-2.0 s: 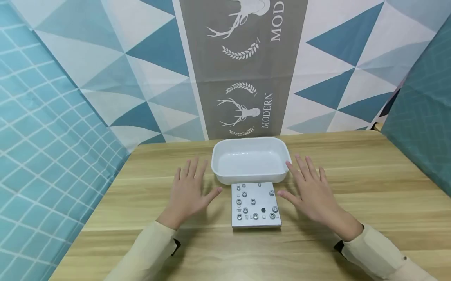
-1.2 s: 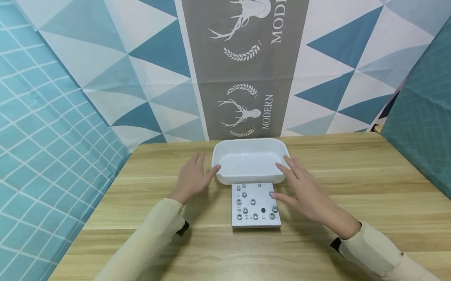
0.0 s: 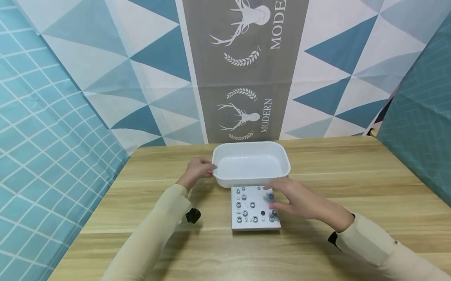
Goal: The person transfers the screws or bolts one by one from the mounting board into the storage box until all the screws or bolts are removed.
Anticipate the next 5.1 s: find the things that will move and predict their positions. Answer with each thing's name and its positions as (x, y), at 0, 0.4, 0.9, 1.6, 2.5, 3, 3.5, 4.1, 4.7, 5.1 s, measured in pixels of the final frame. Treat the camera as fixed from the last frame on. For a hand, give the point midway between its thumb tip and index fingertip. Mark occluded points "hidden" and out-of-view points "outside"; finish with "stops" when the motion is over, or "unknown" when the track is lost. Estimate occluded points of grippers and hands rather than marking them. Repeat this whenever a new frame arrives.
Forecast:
right hand: (263, 199) (264, 214) (267, 223) (268, 225) (270, 223) stops

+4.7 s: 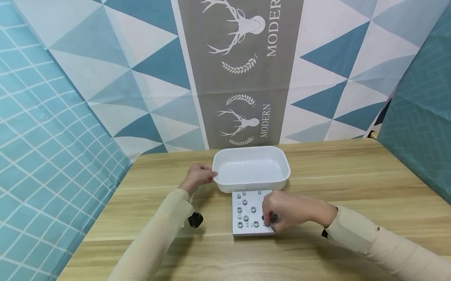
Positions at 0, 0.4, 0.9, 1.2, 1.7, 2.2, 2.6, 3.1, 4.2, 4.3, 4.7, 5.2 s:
silver socket bolt: (272, 224) (272, 222) (272, 222) (272, 221) (272, 221) (272, 218) (271, 211) (269, 201) (258, 181) (257, 179) (253, 176) (246, 165)
right hand: (268, 228) (269, 224) (269, 223) (269, 222) (271, 220) (270, 217) (271, 210) (267, 199) (257, 180) (256, 178) (251, 174) (245, 164)

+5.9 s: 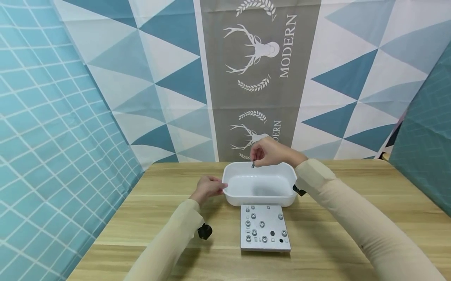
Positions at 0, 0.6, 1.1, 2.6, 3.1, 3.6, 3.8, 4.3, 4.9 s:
silver socket bolt: (253, 165) (251, 166) (254, 170) (255, 183) stops
right hand: (251, 163) (249, 164) (252, 169) (257, 177) (264, 186) (266, 195) (266, 198) (267, 208) (266, 212)

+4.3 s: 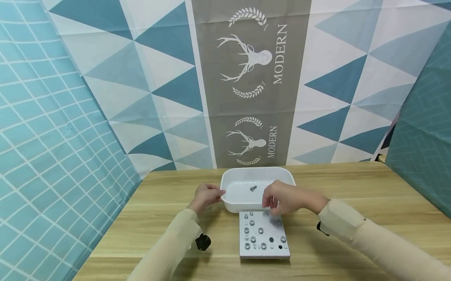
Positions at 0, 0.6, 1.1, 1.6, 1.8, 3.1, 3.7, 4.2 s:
right hand: (264, 213) (264, 217) (266, 218) (265, 217) (265, 218) (263, 216) (265, 210) (265, 204)

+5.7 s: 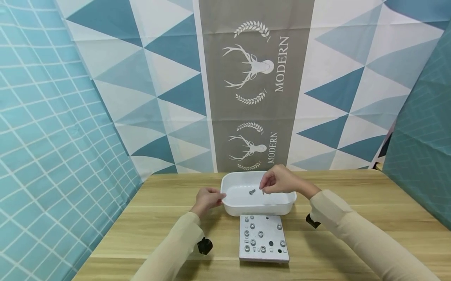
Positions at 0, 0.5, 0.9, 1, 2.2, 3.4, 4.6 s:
small silver screw: (264, 193) (261, 186) (259, 183) (259, 183) (251, 176) (245, 187) (245, 187)
right hand: (260, 191) (257, 185) (255, 181) (255, 181) (247, 174) (253, 177) (253, 192)

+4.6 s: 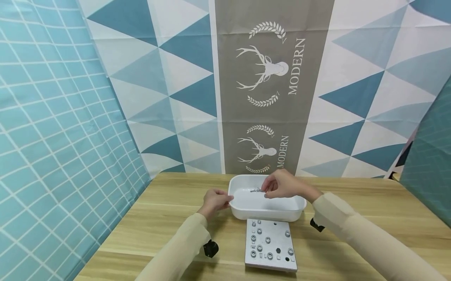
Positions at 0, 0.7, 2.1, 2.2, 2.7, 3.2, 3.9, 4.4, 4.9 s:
silver socket bolt: (268, 240) (268, 240) (268, 240) (269, 239) (269, 241) (269, 241) (269, 238) (268, 236) (269, 230)
right hand: (262, 196) (263, 212) (264, 244) (265, 245) (266, 245) (265, 244) (267, 239) (265, 234) (266, 228)

